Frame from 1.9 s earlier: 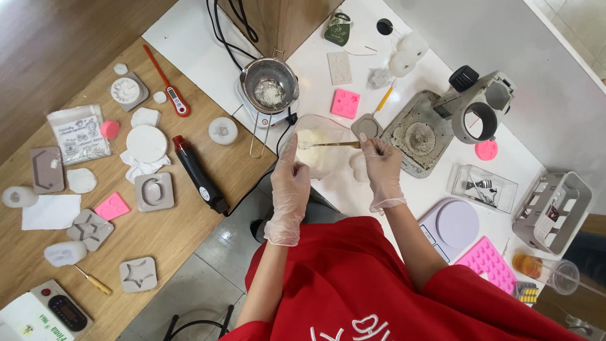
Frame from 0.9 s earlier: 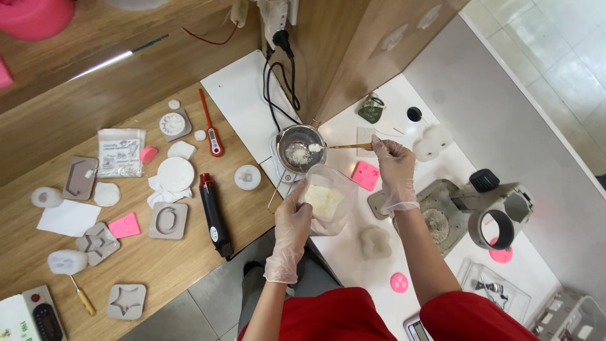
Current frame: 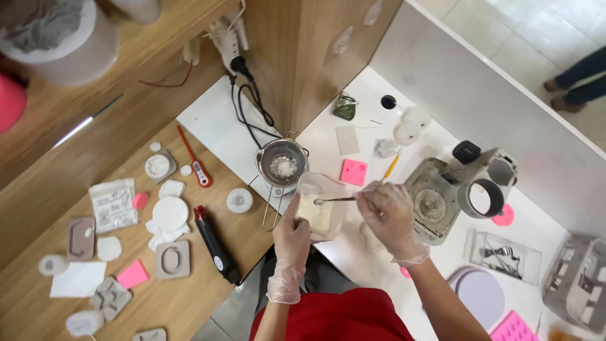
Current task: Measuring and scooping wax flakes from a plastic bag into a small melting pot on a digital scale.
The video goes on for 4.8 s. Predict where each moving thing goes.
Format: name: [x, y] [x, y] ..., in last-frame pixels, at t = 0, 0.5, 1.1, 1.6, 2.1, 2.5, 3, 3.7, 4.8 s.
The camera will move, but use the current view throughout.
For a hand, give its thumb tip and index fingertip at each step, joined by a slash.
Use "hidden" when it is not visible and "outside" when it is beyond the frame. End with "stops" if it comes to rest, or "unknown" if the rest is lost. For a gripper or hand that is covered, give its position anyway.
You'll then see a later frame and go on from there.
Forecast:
clear plastic bag of wax flakes: [320, 206] [313, 214] [313, 212] [303, 207] [303, 206] [301, 207] [306, 208] [319, 226] [311, 214]
long gold spoon: [345, 199] [324, 209] [329, 210] [334, 209] [323, 164] [293, 159] [336, 190] [336, 219] [343, 216]
left hand: [303, 222]/[298, 194] [297, 236]/[303, 207] [294, 233]/[293, 198] [285, 228]/[283, 189] [283, 227]/[283, 191] [287, 230]/[287, 194] [285, 226]/[290, 193] [316, 253]/[307, 216] [304, 233]/[291, 198]
right hand: [358, 194]/[363, 199] [334, 206]/[336, 211] [347, 208]/[344, 213] [363, 201]/[361, 210] [350, 151]/[349, 160] [294, 156]/[301, 158] [368, 179]/[368, 192] [346, 216]/[351, 225] [371, 214]/[369, 221]

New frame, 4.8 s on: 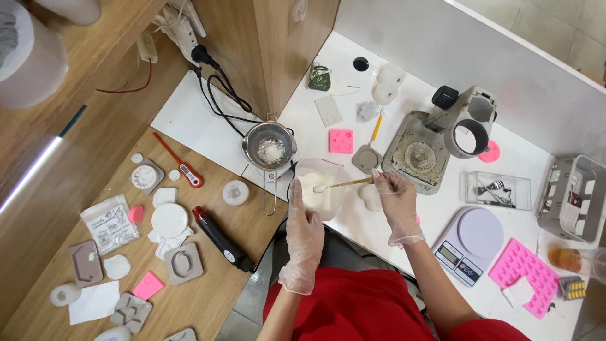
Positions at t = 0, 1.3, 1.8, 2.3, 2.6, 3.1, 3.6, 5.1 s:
clear plastic bag of wax flakes: [317, 188] [308, 180] [308, 179] [318, 187] [322, 189] [321, 187] [310, 180] [307, 179]
long gold spoon: [348, 183] [292, 122] [318, 123] [329, 177] [333, 181] [343, 182] [344, 171] [295, 126]
left hand: [314, 207]/[294, 176] [300, 201]/[285, 170] [300, 202]/[287, 171] [318, 216]/[303, 182] [322, 216]/[307, 180] [316, 214]/[301, 179] [300, 205]/[285, 175] [298, 203]/[286, 172]
right hand: [376, 176]/[375, 182] [293, 117]/[299, 120] [340, 106]/[341, 116] [332, 171]/[341, 178] [343, 176]/[348, 183] [363, 173]/[364, 179] [371, 154]/[372, 163] [306, 118]/[311, 123]

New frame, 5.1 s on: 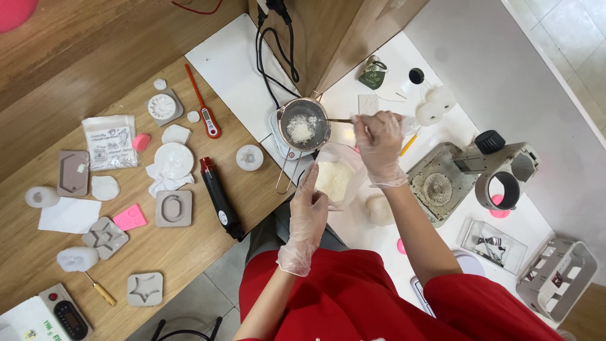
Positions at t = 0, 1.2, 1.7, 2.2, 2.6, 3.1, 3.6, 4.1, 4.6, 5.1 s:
clear plastic bag of wax flakes: [337, 177] [355, 197] [346, 182] [332, 173] [335, 174] [336, 174] [337, 181] [346, 191] [347, 190] [334, 178]
long gold spoon: [342, 120] [360, 190] [370, 186] [372, 168] [357, 121] [337, 120] [366, 175] [352, 184] [354, 184] [363, 183]
left hand: [320, 198]/[318, 163] [344, 222]/[341, 181] [330, 209]/[325, 170] [321, 184]/[309, 150] [318, 192]/[313, 160] [319, 200]/[317, 163] [319, 207]/[317, 169] [338, 217]/[333, 177] [336, 218]/[328, 174] [318, 203]/[311, 167]
right hand: [356, 116]/[359, 123] [377, 190]/[374, 196] [402, 181]/[396, 191] [408, 161]/[405, 169] [390, 112]/[386, 122] [342, 117]/[350, 126] [392, 168]/[393, 176] [365, 183]/[365, 191] [377, 182]/[374, 187] [394, 179]/[390, 187]

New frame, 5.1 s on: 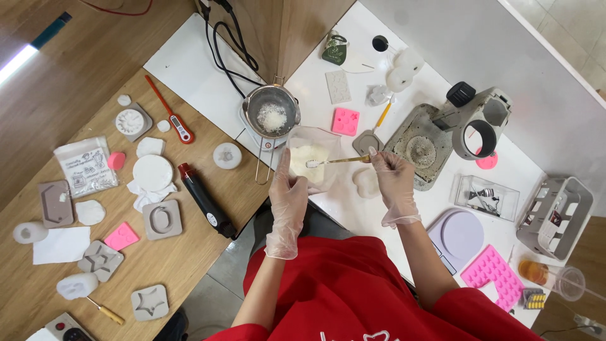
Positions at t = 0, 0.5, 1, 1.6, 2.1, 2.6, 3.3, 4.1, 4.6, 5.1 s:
clear plastic bag of wax flakes: [312, 159] [305, 154] [305, 151] [312, 155] [317, 169] [319, 170] [311, 162] [307, 155] [306, 157] [308, 160]
long gold spoon: [343, 160] [336, 123] [291, 93] [351, 131] [332, 166] [333, 164] [342, 159] [309, 94] [295, 101] [338, 148]
left hand: [299, 187]/[287, 153] [295, 165]/[280, 136] [295, 171]/[282, 138] [301, 182]/[288, 145] [318, 195]/[300, 158] [315, 198]/[302, 161] [304, 188]/[289, 150] [295, 170]/[285, 140] [295, 173]/[285, 139] [299, 188]/[289, 148]
right hand: [372, 152]/[370, 160] [368, 112]/[365, 121] [290, 91]/[298, 95] [390, 112]/[388, 127] [341, 162]/[345, 169] [348, 160]/[345, 166] [370, 150]/[367, 159] [333, 84]/[331, 93] [299, 96]/[305, 100] [360, 135]/[364, 146]

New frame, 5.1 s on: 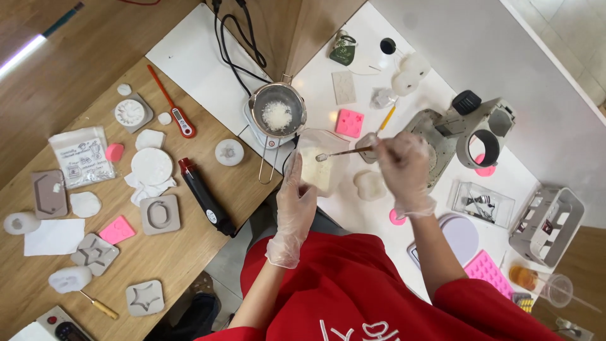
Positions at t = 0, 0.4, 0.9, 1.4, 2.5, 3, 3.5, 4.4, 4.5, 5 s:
clear plastic bag of wax flakes: [319, 163] [332, 172] [334, 171] [320, 158] [318, 156] [323, 159] [333, 173] [328, 172] [328, 171] [322, 162]
long gold spoon: [349, 152] [339, 164] [341, 163] [347, 157] [311, 100] [331, 105] [346, 169] [347, 166] [346, 165] [355, 154]
left hand: [308, 191]/[300, 150] [326, 198]/[320, 159] [323, 197]/[316, 156] [306, 186]/[296, 151] [308, 181]/[299, 147] [311, 184]/[301, 150] [327, 202]/[318, 163] [323, 198]/[314, 157] [318, 197]/[310, 156] [310, 190]/[299, 152]
right hand: [373, 139]/[376, 151] [351, 160]/[353, 169] [359, 159]/[356, 164] [377, 149]/[374, 157] [318, 87]/[322, 98] [355, 94]/[356, 107] [358, 168]/[365, 175] [366, 160]/[364, 169] [369, 158]/[365, 166] [384, 142]/[382, 152]

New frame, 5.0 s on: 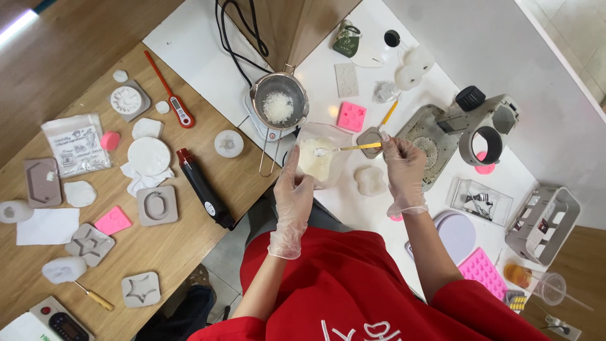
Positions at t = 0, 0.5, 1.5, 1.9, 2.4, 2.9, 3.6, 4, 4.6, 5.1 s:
long gold spoon: [353, 148] [335, 92] [342, 154] [331, 159] [336, 158] [344, 155] [317, 89] [310, 94] [345, 151] [334, 155]
left hand: [308, 183]/[297, 145] [303, 168]/[291, 135] [308, 186]/[296, 149] [312, 190]/[307, 153] [312, 190]/[307, 153] [306, 180]/[295, 142] [304, 173]/[293, 142] [304, 175]/[295, 145] [315, 184]/[307, 146] [321, 185]/[316, 147]
right hand: [382, 136]/[381, 146] [367, 81]/[362, 92] [356, 148]/[362, 158] [346, 154]/[347, 165] [357, 152]/[354, 160] [373, 146]/[371, 155] [340, 80]/[340, 91] [322, 88]/[329, 96] [355, 148]/[360, 155] [350, 150]/[348, 158]

